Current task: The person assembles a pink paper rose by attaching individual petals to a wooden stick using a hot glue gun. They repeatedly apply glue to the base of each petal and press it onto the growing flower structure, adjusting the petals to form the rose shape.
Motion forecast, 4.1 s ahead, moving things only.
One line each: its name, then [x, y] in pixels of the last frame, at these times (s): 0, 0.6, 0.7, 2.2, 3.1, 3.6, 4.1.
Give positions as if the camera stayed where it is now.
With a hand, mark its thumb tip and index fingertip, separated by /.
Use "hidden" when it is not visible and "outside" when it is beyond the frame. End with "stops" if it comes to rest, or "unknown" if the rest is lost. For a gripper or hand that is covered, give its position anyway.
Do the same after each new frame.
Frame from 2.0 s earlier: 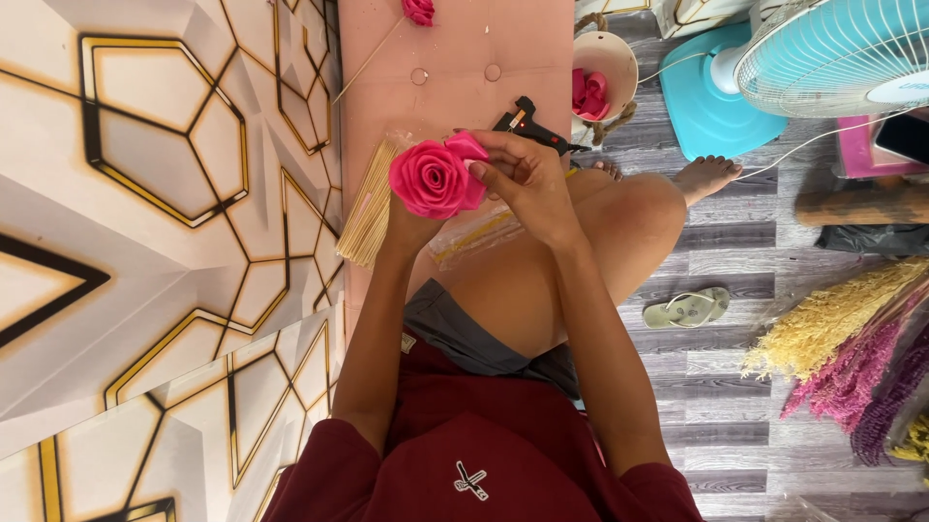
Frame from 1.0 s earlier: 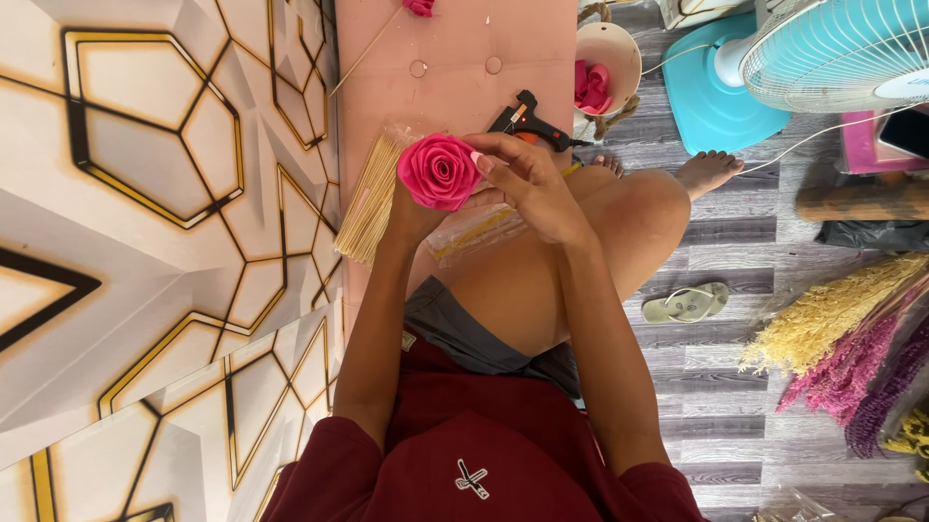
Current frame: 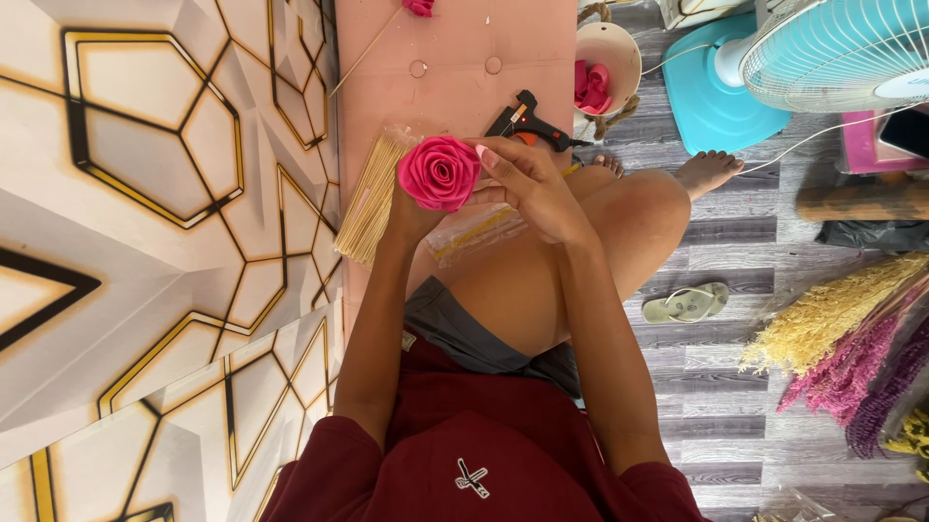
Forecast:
pink rose on a wooden stick: [438, 173] [336, 169] [334, 169] [358, 161] [292, 185] [315, 169] [332, 170]
pink petal: hidden [455, 130] [442, 132] [421, 139] stops
left hand: [457, 146]/[448, 158] [387, 148]/[393, 147] [384, 145]/[392, 147] [389, 135]/[413, 154] [367, 159]/[370, 163] [380, 139]/[390, 152] [422, 160]/[413, 153]
right hand: [481, 153]/[456, 140] [467, 129]/[458, 122] [457, 137]/[444, 126] [491, 181]/[489, 172] [436, 339]/[457, 298] [476, 316]/[475, 312] [479, 203]/[482, 193]

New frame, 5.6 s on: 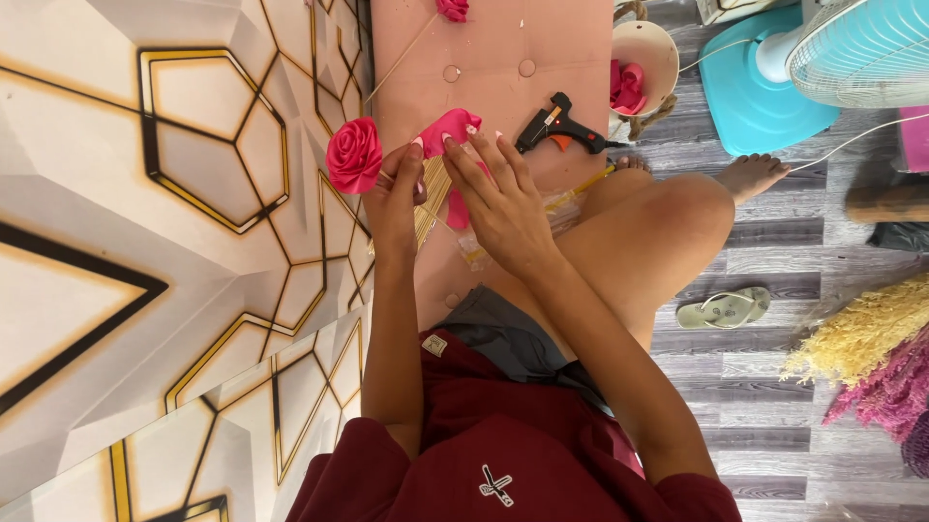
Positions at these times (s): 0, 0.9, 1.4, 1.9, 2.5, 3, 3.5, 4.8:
pink rose on a wooden stick: [354, 155] [412, 152] [416, 154] [376, 151] [410, 149] [380, 154] [383, 163] [364, 147]
pink petal: [449, 129] [488, 161] [487, 163] [467, 139] [466, 138] [450, 125] [463, 127] [435, 122]
black hot glue gun: [555, 123] [555, 123] [555, 123] [555, 123] [555, 123] [555, 128] [547, 126] [522, 103]
left hand: [415, 149]/[426, 149] [478, 167]/[473, 155] [478, 167]/[470, 152] [433, 155]/[436, 144] [483, 144]/[468, 144] [446, 149]/[444, 146] [452, 158]/[440, 152] [431, 144]/[424, 136]
right hand: [468, 180]/[443, 156] [484, 161]/[488, 152] [495, 151]/[498, 145] [500, 128]/[495, 109] [493, 139]/[482, 135] [569, 149]/[593, 121] [549, 149]/[574, 121] [534, 124]/[559, 91]

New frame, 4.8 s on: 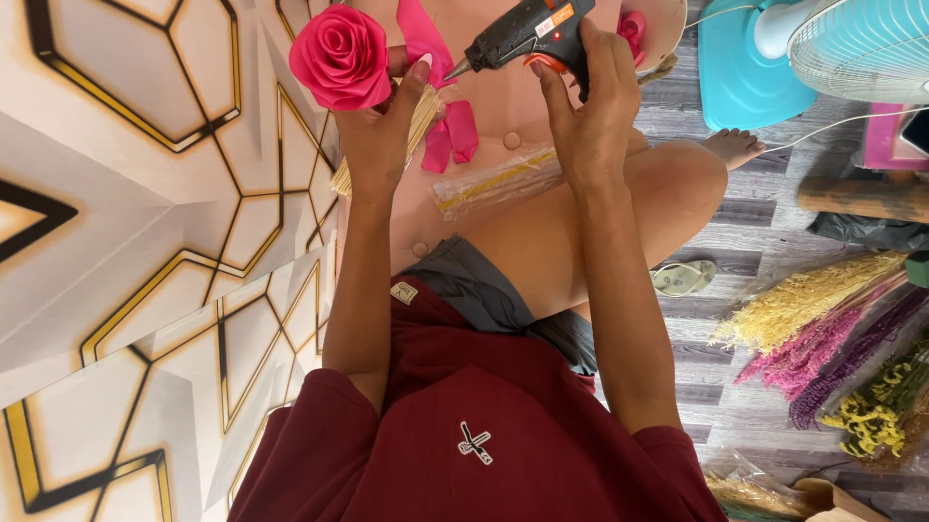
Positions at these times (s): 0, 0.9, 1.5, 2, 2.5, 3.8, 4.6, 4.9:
pink rose on a wooden stick: [341, 58] [330, 54] [346, 55] [350, 53] [357, 54] [363, 55] [353, 52] [346, 51]
pink petal: [425, 41] [423, 37] [437, 46] [438, 58] [446, 68] [449, 76] [441, 73] [436, 70]
black hot glue gun: [533, 32] [536, 29] [547, 25] [556, 21] [564, 16] [573, 14] [558, 26] [551, 29]
left hand: [423, 67]/[414, 56] [420, 67]/[406, 47] [430, 76]/[424, 50] [430, 91]/[425, 53] [434, 98]/[438, 63] [437, 104]/[445, 63] [432, 101]/[436, 57] [426, 99]/[430, 54]
right hand: [541, 61]/[576, 25] [544, 57]/[583, 20] [556, 53]/[595, 20] [568, 47]/[608, 14] [577, 42]/[620, 11] [588, 40]/[629, 10] [573, 50]/[610, 20] [565, 56]/[600, 23]

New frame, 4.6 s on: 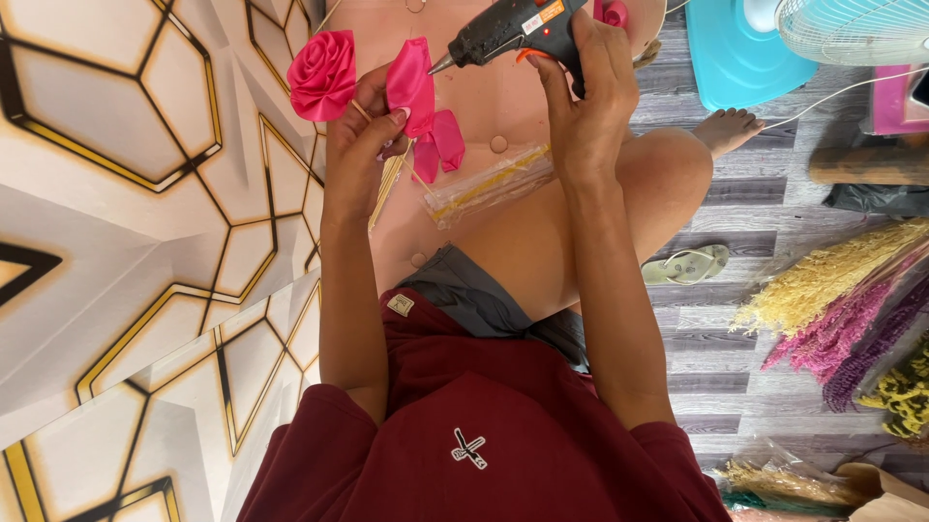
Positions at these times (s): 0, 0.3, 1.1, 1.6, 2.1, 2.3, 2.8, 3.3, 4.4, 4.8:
pink rose on a wooden stick: [322, 75] [315, 75] [301, 79] [311, 84] [415, 120] [429, 122] [401, 105] [380, 109] [402, 118] [416, 117]
pink petal: [411, 86] [406, 83] [392, 83] [412, 96] [449, 168] [457, 170] [449, 143] [480, 73] [467, 97] [461, 95]
black hot glue gun: [520, 28] [512, 32] [511, 22] [516, 83] [531, 68] stops
left hand: [405, 114]/[405, 71] [399, 113]/[399, 69] [388, 112]/[384, 71] [394, 116]/[389, 89] [448, 152]/[451, 136] [449, 150]/[427, 167] [414, 127]/[411, 118] [414, 118]/[410, 72] [437, 112]/[436, 71] [436, 112]/[436, 73]
right hand: [538, 50]/[569, 16] [531, 56]/[559, 20] [514, 50]/[547, 16] [524, 91]/[549, 57] [464, 143]/[436, 116] [461, 156]/[442, 127] [467, 147]/[452, 141] [480, 93]/[481, 71] [478, 103]/[479, 80] [475, 101]/[468, 81]

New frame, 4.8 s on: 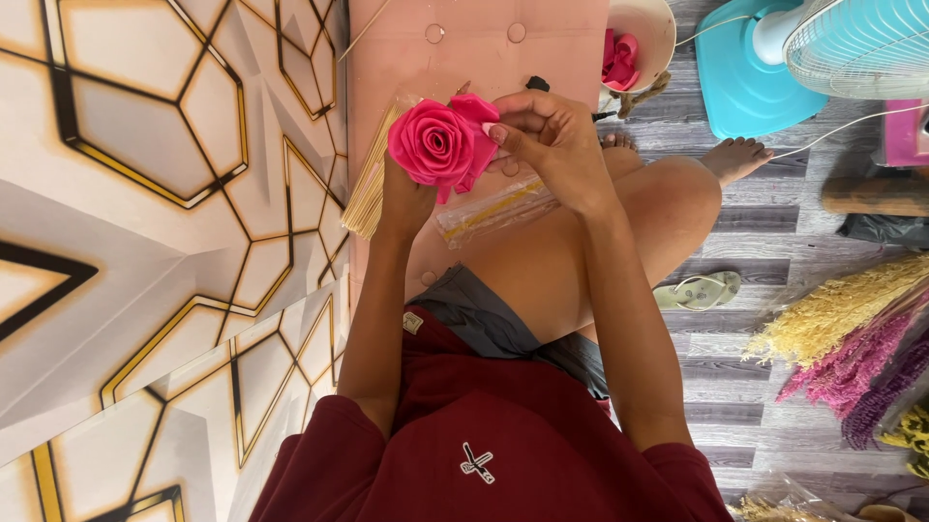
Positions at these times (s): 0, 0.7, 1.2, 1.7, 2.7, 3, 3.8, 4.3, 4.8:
pink rose on a wooden stick: [433, 144] [438, 140] [442, 140] [447, 140] [455, 143] [456, 142] stops
left hand: [451, 140]/[452, 104] [457, 139]/[456, 105] [461, 140]/[461, 106] [468, 140]/[466, 109] [470, 144]/[466, 116] stops

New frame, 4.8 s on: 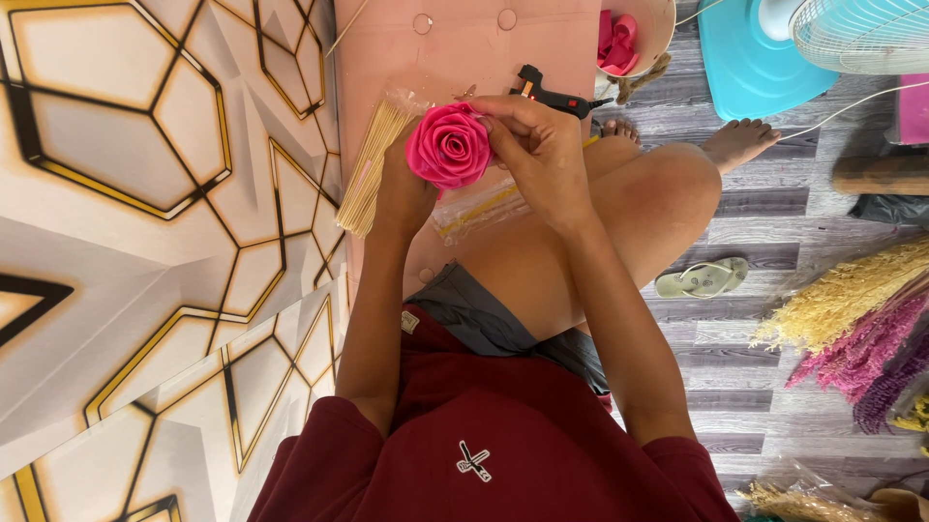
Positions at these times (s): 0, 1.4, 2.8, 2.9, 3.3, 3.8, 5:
pink rose on a wooden stick: [449, 145] [453, 150] [459, 145] [462, 142] [466, 131] [457, 104] [472, 109]
left hand: [460, 143]/[458, 114] [462, 147]/[459, 124] [454, 145]/[447, 84] [423, 144]/[430, 78] [460, 122]/[459, 92] [435, 111]/[427, 90] [439, 123]/[442, 118]
right hand: [485, 121]/[468, 102] [460, 140]/[457, 116] [465, 137]/[462, 117] [468, 134]/[467, 113] [478, 124]/[475, 100] [485, 118]/[491, 70] [504, 106]/[499, 75]

